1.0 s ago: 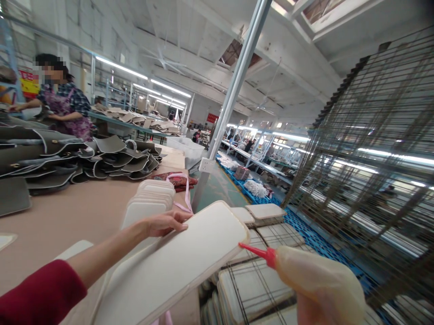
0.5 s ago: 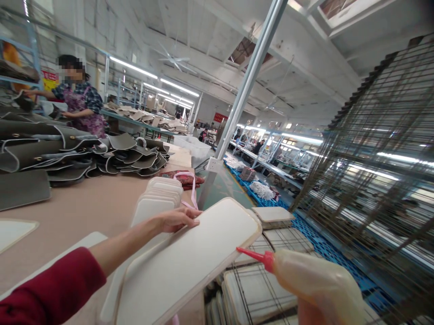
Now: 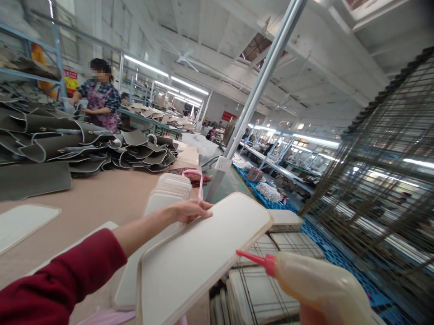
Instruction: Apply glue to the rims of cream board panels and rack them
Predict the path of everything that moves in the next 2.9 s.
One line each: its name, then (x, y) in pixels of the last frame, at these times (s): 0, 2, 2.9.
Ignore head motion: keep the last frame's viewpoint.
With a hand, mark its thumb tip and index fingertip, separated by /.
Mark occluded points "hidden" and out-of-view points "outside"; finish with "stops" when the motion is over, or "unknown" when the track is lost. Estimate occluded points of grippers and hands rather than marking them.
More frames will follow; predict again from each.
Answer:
glue squeeze bottle with red nozzle: (313, 281) (295, 271) (268, 267)
cream rounded board panel: (202, 255) (206, 234) (217, 235)
left hand: (214, 218)/(221, 216) (213, 204)/(214, 200) (216, 216)/(233, 209)
right hand: (326, 293)/(328, 274) (299, 263)/(289, 244) (288, 263)/(304, 261)

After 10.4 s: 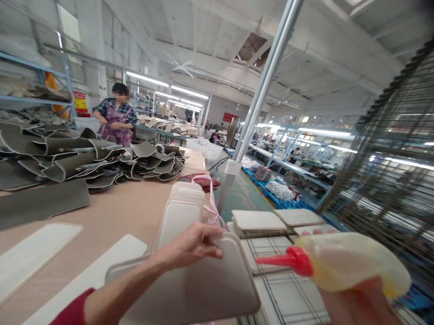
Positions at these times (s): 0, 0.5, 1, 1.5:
glue squeeze bottle with red nozzle: (342, 262) (396, 313) outside (355, 285)
cream rounded board panel: (190, 283) outside outside outside
left hand: (222, 257)/(231, 250) outside outside outside
right hand: (355, 266)/(337, 248) outside/(372, 254) outside/(378, 255) (395, 302)/(348, 243)

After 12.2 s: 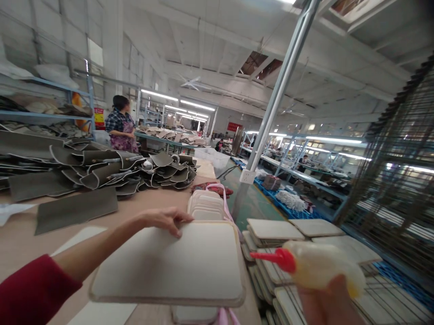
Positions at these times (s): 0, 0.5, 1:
cream rounded board panel: (173, 264) (162, 300) (155, 309)
left hand: (184, 240)/(196, 233) (167, 268)/(192, 255) (161, 265)/(187, 254)
right hand: (337, 268)/(317, 251) (328, 263)/(317, 239) (330, 272)/(307, 247)

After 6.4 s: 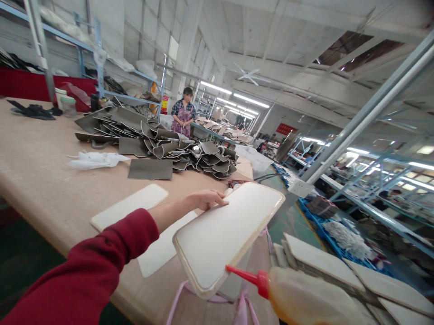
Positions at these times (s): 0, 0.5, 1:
cream rounded board panel: (227, 233) (225, 227) (220, 221)
left hand: (230, 206)/(234, 205) (227, 201)/(230, 199) (223, 199)/(224, 195)

